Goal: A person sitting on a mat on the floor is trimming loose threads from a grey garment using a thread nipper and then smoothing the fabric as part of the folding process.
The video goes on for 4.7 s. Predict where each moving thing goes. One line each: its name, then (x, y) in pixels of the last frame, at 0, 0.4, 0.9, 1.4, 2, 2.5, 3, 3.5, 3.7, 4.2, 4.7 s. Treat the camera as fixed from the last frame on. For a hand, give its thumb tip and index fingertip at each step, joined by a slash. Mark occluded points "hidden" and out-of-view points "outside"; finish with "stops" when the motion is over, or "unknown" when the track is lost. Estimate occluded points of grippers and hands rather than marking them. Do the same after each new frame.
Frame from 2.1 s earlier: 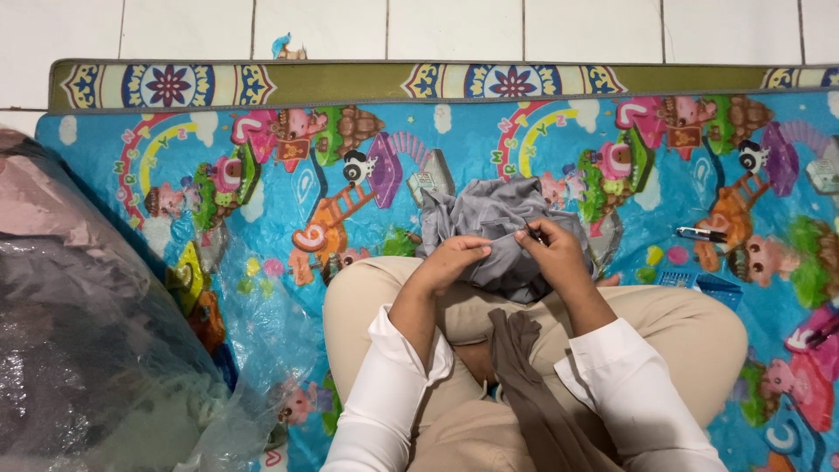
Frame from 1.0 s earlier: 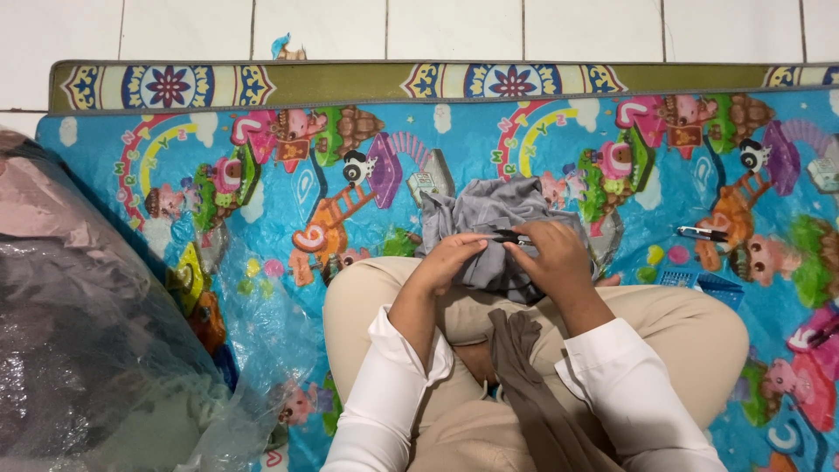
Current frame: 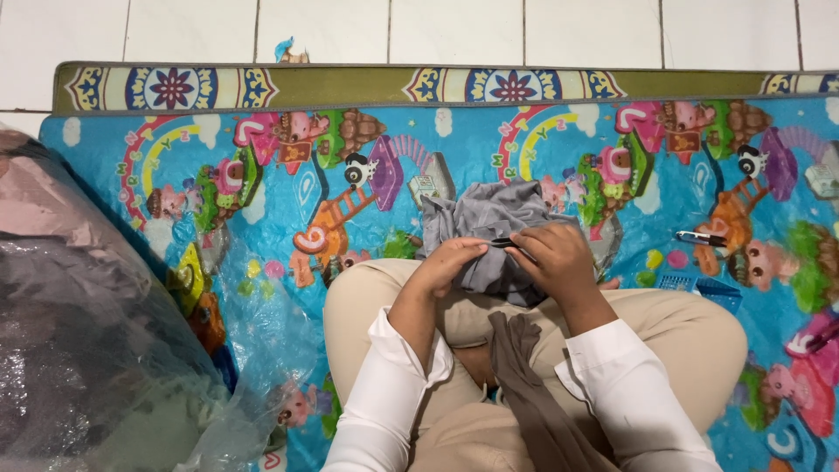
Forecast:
black thread nipper: (505, 243) (504, 244) (504, 244) (503, 243) (502, 242) (503, 241) (503, 241) (503, 241) (502, 241) (502, 242) (527, 244)

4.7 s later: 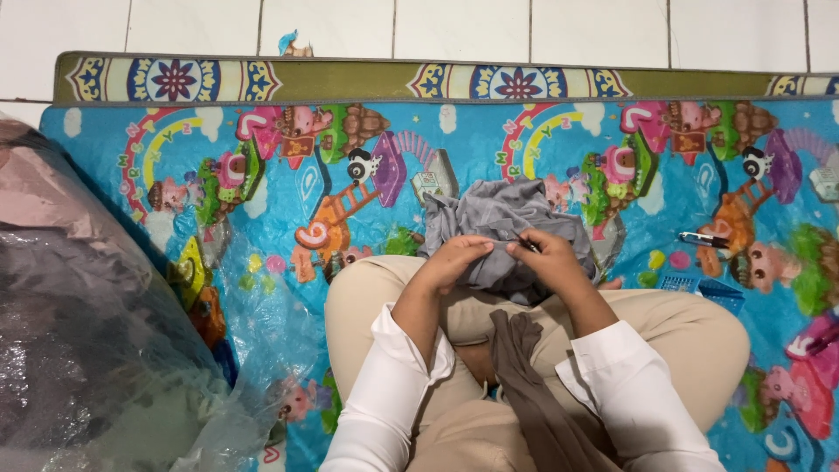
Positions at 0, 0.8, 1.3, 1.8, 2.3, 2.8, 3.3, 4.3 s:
black thread nipper: (528, 244) (526, 236) (512, 238) (509, 237) (506, 236) (505, 238) (527, 247) (528, 238)
right hand: (513, 252)/(519, 250) (516, 247)/(520, 228) (511, 245)/(514, 231) (513, 243)/(514, 230) (513, 242)/(515, 233) (514, 242)/(515, 237) (509, 257)/(513, 248) (514, 246)/(519, 221)

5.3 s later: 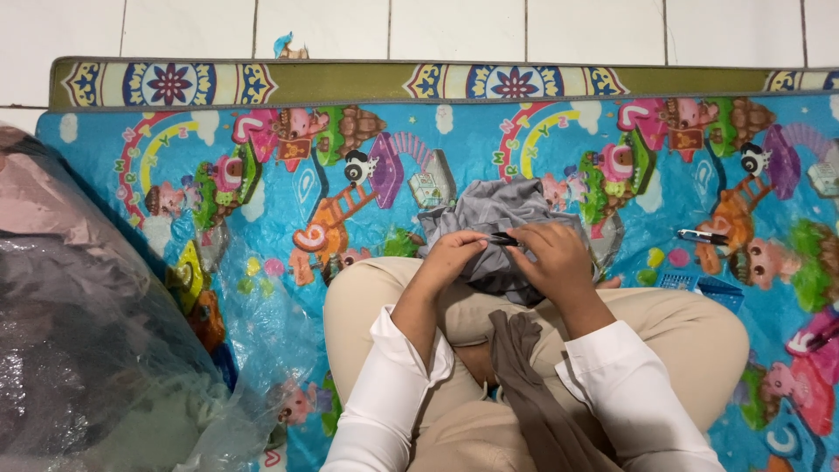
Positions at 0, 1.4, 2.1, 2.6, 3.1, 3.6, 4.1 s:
black thread nipper: (505, 239) (504, 241) (506, 242) (525, 243) (535, 242) (530, 242) (521, 242)
right hand: (511, 246)/(511, 232) (511, 246)/(511, 239) (513, 247)/(513, 238) (504, 253)/(509, 229) (520, 250)/(525, 245) (510, 249)/(520, 234) (510, 250)/(512, 231)

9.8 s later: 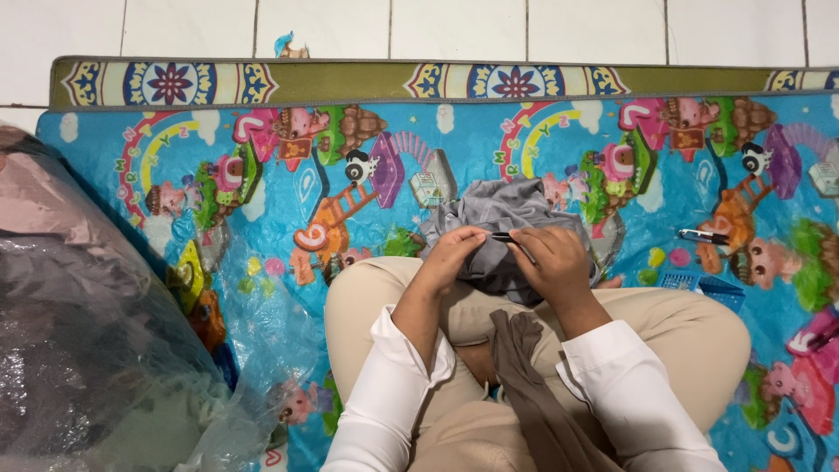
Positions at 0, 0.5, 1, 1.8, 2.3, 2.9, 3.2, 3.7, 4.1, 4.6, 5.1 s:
black thread nipper: (503, 236) (502, 238) (507, 238) (502, 238) (522, 236) (538, 237) (546, 234) (547, 235) (538, 232) (509, 236) (506, 235)
left hand: (479, 235)/(487, 233) (482, 237)/(490, 235) (480, 235)/(488, 234) (484, 241)/(493, 238) (482, 238)/(492, 235) (494, 257)/(501, 247) (486, 249)/(494, 242) (484, 244)/(492, 238) stops
right hand: (512, 243)/(514, 237) (512, 243)/(514, 236) (513, 244)/(516, 237) (510, 243)/(512, 236) (516, 239)/(517, 225) (520, 241)/(525, 239) (522, 236)/(530, 235) (529, 235)/(537, 230) (518, 240)/(531, 220) (516, 244)/(518, 228) (515, 241)/(517, 232)

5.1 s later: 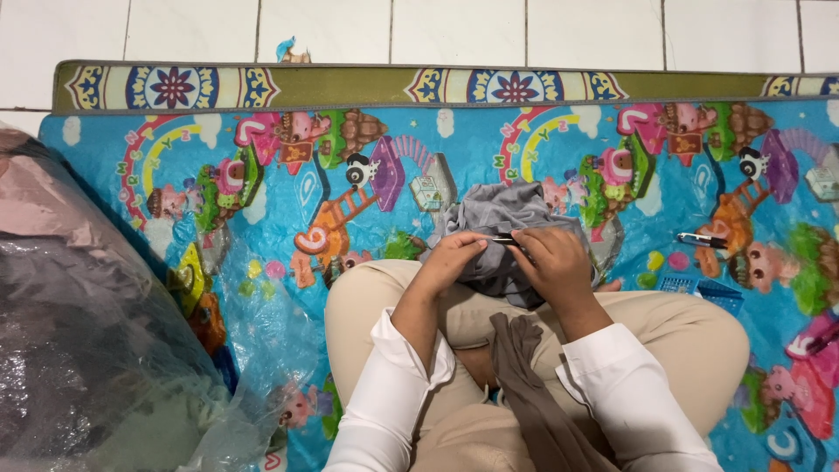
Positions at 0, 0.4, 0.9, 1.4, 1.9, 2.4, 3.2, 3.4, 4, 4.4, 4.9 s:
black thread nipper: (505, 239) (504, 240) (503, 241) (502, 241) (502, 243) (501, 243) (501, 243) (508, 242) (537, 238) (538, 237) (519, 245)

